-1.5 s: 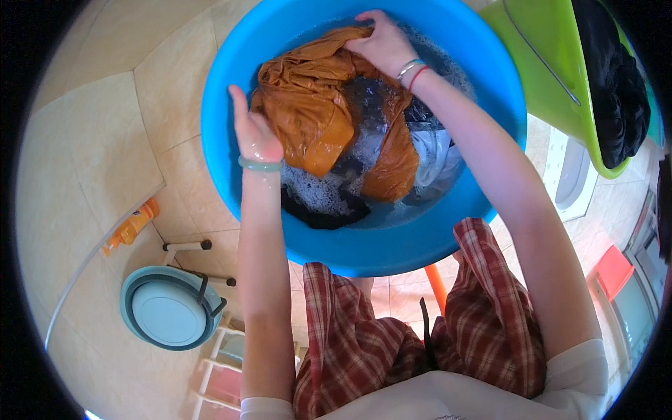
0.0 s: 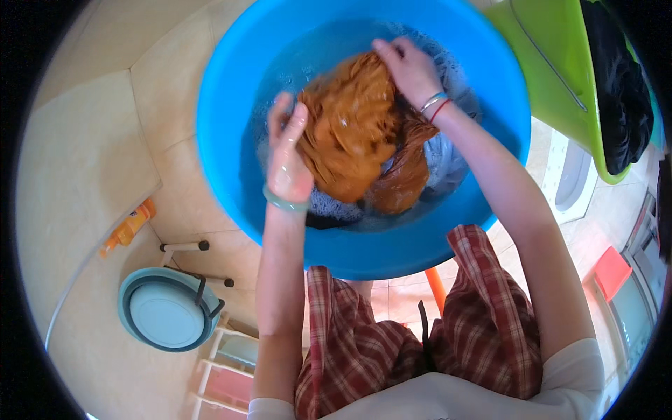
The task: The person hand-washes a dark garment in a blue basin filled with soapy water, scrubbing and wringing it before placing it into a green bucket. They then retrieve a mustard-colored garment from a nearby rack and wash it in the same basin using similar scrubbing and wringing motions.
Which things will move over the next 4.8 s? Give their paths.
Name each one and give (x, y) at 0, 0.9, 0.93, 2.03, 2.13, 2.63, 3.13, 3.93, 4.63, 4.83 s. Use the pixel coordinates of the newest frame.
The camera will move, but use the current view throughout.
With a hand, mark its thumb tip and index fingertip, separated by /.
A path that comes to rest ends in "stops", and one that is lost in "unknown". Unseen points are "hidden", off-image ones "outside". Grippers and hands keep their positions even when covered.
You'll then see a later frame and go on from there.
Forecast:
mustard-colored garment: (355, 128) (359, 144) (361, 144) (343, 124) (349, 143) (348, 122) (333, 123) (355, 130) (331, 170) (343, 175)
left hand: (300, 106)/(290, 92) (291, 106)/(299, 91) (289, 108)/(299, 92) (284, 93)/(285, 78) (268, 104)/(284, 94) (275, 118)/(292, 113) (287, 99)/(282, 83) (267, 108)/(295, 104) (335, 191)/(318, 163) (337, 218)/(324, 168)
right hand: (375, 45)/(385, 49) (277, 213)/(284, 206) (276, 210)/(284, 203) (314, 185)/(305, 180) (300, 219)/(298, 212) (270, 175)/(288, 171) (357, 77)/(361, 56) (259, 201)/(273, 198) (315, 142)/(314, 129) (324, 92)/(323, 72)

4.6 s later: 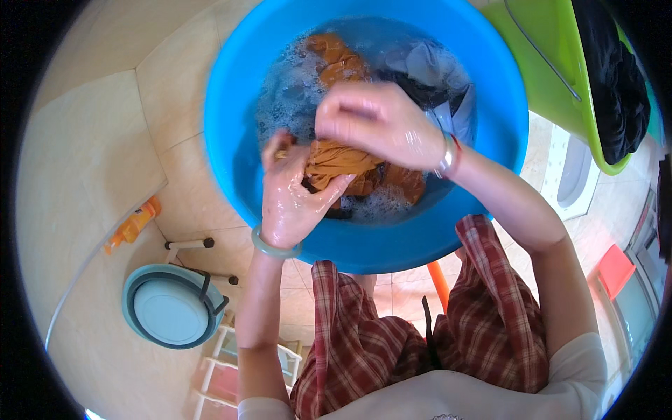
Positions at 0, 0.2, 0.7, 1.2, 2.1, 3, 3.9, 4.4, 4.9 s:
mustard-colored garment: (342, 161) (353, 168) (323, 169) (328, 144) (333, 141) (349, 156) (343, 131) (335, 146) (332, 141)
left hand: (345, 182)/(329, 154) (347, 207)/(335, 159) (270, 138)/(281, 110) (292, 110)/(297, 94) (248, 98)/(286, 86) (277, 115)/(296, 101) (283, 123)/(287, 107) (271, 118)/(293, 101) (290, 109)/(300, 96)
right hand: (327, 133)/(326, 121) (335, 88)/(334, 70) (383, 165)/(388, 150) (331, 63)/(336, 58) (275, 211)/(287, 206) (336, 98)/(328, 86) (270, 183)/(288, 180) (327, 72)/(335, 69) (296, 214)/(294, 198)

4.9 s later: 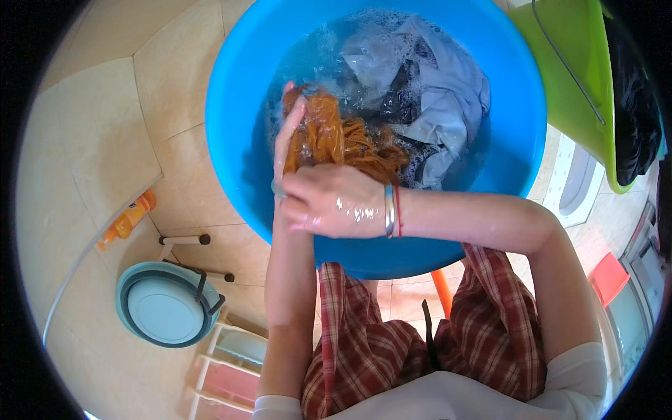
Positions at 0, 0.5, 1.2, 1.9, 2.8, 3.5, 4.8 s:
mustard-colored garment: (338, 142) (356, 133) (349, 153) (351, 136) (353, 169) (356, 129) (356, 136)
left hand: (293, 105)/(304, 91) (266, 114)/(302, 107) (283, 113)/(295, 97) (272, 101)/(310, 115) (283, 108)/(300, 92) (267, 110)/(304, 111) (261, 111)/(298, 108)
right hand: (298, 219)/(297, 203) (264, 178)/(284, 172) (340, 99)/(340, 97) (266, 204)/(283, 197) (323, 126)/(321, 120) (265, 181)/(293, 177) (267, 204)/(292, 199)

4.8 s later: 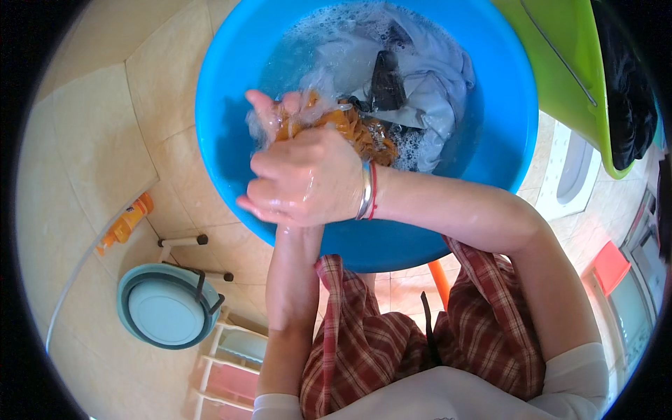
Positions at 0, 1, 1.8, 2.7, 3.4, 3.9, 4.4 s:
mustard-colored garment: (344, 128) (324, 108) (357, 197) (350, 202) (341, 162) (326, 102) (331, 73)
left hand: (250, 108)/(287, 104) (276, 98)/(297, 83) (278, 103)/(297, 106) (282, 97)/(301, 83) (271, 107)/(292, 110) (366, 183)/(346, 123) (334, 151)/(332, 130)
right hand: (259, 199)/(283, 193) (301, 160)/(297, 153) (279, 149)/(299, 146) (304, 161)/(303, 153) (291, 120)/(302, 118) (367, 194)/(351, 148) (362, 143)/(343, 131)

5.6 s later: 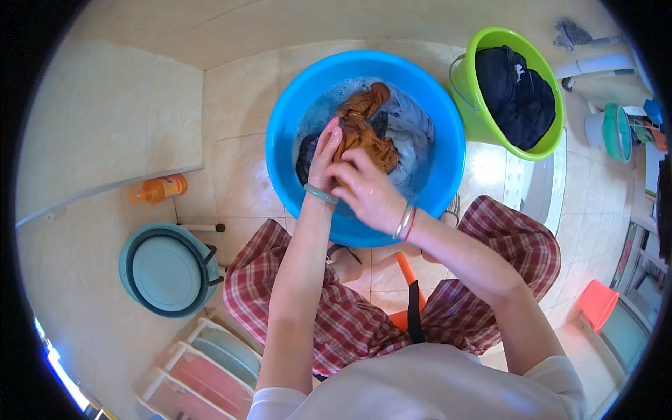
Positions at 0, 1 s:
mustard-colored garment: (364, 131) (370, 145)
left hand: (330, 127)/(339, 120) (350, 145)/(364, 145)
right hand: (337, 191)/(330, 172) (361, 127)/(368, 141)

